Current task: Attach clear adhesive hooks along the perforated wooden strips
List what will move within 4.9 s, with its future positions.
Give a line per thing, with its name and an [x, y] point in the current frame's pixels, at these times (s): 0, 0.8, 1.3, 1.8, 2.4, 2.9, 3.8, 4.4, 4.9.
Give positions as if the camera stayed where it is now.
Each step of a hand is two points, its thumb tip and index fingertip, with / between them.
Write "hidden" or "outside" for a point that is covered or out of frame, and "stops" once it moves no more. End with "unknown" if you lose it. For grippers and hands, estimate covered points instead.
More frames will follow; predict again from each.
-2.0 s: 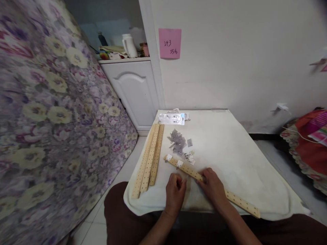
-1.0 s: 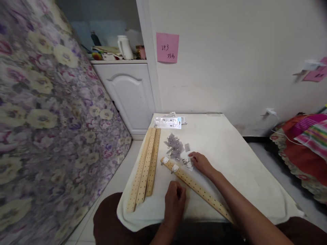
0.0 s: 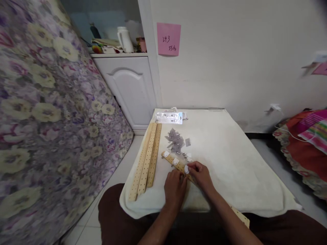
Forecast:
left hand: [186, 177]/[184, 177] [184, 175]/[183, 175] [184, 177]/[184, 176] [184, 176]/[184, 176] [184, 177]/[184, 176] [184, 176]/[184, 176] [184, 176]/[184, 177] [185, 178]/[184, 176] [185, 176]/[180, 171]
right hand: [189, 168]/[188, 167] [189, 169]/[187, 168] [190, 170]/[188, 168] [190, 170]/[188, 169] [189, 169]/[188, 169] [188, 170]/[188, 169] [188, 171]/[189, 170] [192, 167]/[191, 165] [193, 159]/[191, 159]

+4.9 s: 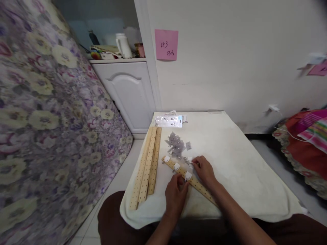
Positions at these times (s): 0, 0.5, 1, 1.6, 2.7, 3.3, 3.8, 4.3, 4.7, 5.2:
small white adhesive hook: [190, 160] [198, 168] [198, 189] [201, 195] [201, 185] stops
left hand: [187, 182]/[182, 177] [187, 182]/[188, 182] [199, 191]/[196, 187] [202, 196]/[198, 195] [196, 194]/[197, 192] stops
right hand: [195, 163]/[193, 164] [201, 170]/[200, 171] [205, 196]/[201, 196] [203, 194]/[203, 192] [204, 182]/[201, 183] [205, 182]/[200, 182] [205, 183]/[201, 183] [202, 183]/[200, 183] stops

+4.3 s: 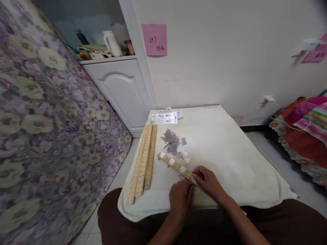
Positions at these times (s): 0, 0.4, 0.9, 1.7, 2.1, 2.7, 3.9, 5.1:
small white adhesive hook: [186, 160] [186, 160] [186, 160] [186, 159] [186, 158] [212, 178] [210, 187] [210, 188]
left hand: [192, 187]/[193, 185] [192, 187]/[193, 185] [191, 187]/[193, 186] [188, 190]/[190, 185] [188, 190]/[189, 184] [186, 190]/[187, 185] [205, 197]/[207, 194] [207, 199]/[208, 196]
right hand: [195, 176]/[194, 176] [195, 177]/[195, 176] [195, 177]/[193, 174] [189, 163]/[190, 160] [190, 160]/[192, 160] [215, 177]/[216, 177] [210, 185]/[209, 184] [211, 186]/[208, 185]

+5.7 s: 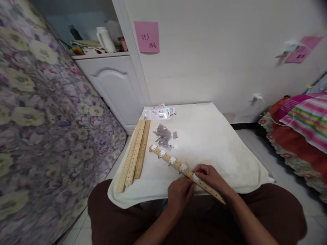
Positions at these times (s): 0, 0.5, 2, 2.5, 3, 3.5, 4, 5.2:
perforated wooden strip with hooks: [184, 169] [184, 169] [184, 169] [184, 170] [184, 170] [181, 168] [179, 166] [178, 166]
left hand: [192, 186]/[194, 185] [192, 187]/[194, 184] [190, 187]/[192, 184] [189, 189]/[191, 185] [188, 188]/[188, 186] [187, 188]/[187, 189] [186, 189]/[187, 189] [185, 190]/[186, 194]
right hand: [197, 174]/[194, 174] [195, 175]/[194, 175] [208, 186]/[208, 179] [207, 191]/[207, 187] [207, 191]/[208, 189] [203, 187]/[204, 186] [199, 186]/[200, 184] [177, 149]/[177, 148]

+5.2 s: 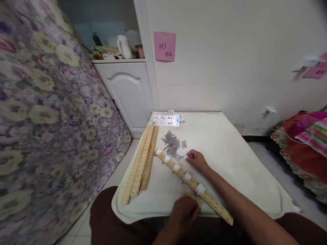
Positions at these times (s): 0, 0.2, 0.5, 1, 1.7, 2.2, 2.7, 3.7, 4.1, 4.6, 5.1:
small white adhesive hook: [184, 157] [195, 162] [219, 186] [220, 200] [219, 202] stops
left hand: [197, 208]/[197, 213] [198, 208]/[198, 211] [201, 214]/[201, 216] [214, 214]/[217, 213] [214, 213]/[217, 211] [212, 214]/[216, 211] [214, 215]/[218, 212] [213, 217]/[218, 212] [213, 217]/[217, 213] [213, 217]/[219, 214] [212, 217]/[215, 214]
right hand: [187, 159]/[188, 158] [198, 160]/[198, 161] [221, 184]/[218, 180] [221, 199]/[219, 197] [221, 200]/[217, 198] [220, 200]/[217, 199] [220, 200]/[217, 200] [220, 202]/[219, 202] [220, 203]/[219, 202] [219, 202]/[218, 201] [233, 204]/[232, 206]

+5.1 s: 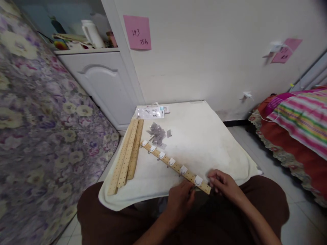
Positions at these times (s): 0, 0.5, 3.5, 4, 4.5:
perforated wooden strip with hooks: [172, 163] [172, 163] [217, 124] [216, 124] [219, 128]
left hand: [192, 193]/[195, 190] [189, 197]/[193, 199] unknown
right hand: [208, 179]/[209, 181] [206, 185]/[205, 185] [226, 142]/[228, 142] [227, 143]/[228, 143] [229, 153]/[231, 150]

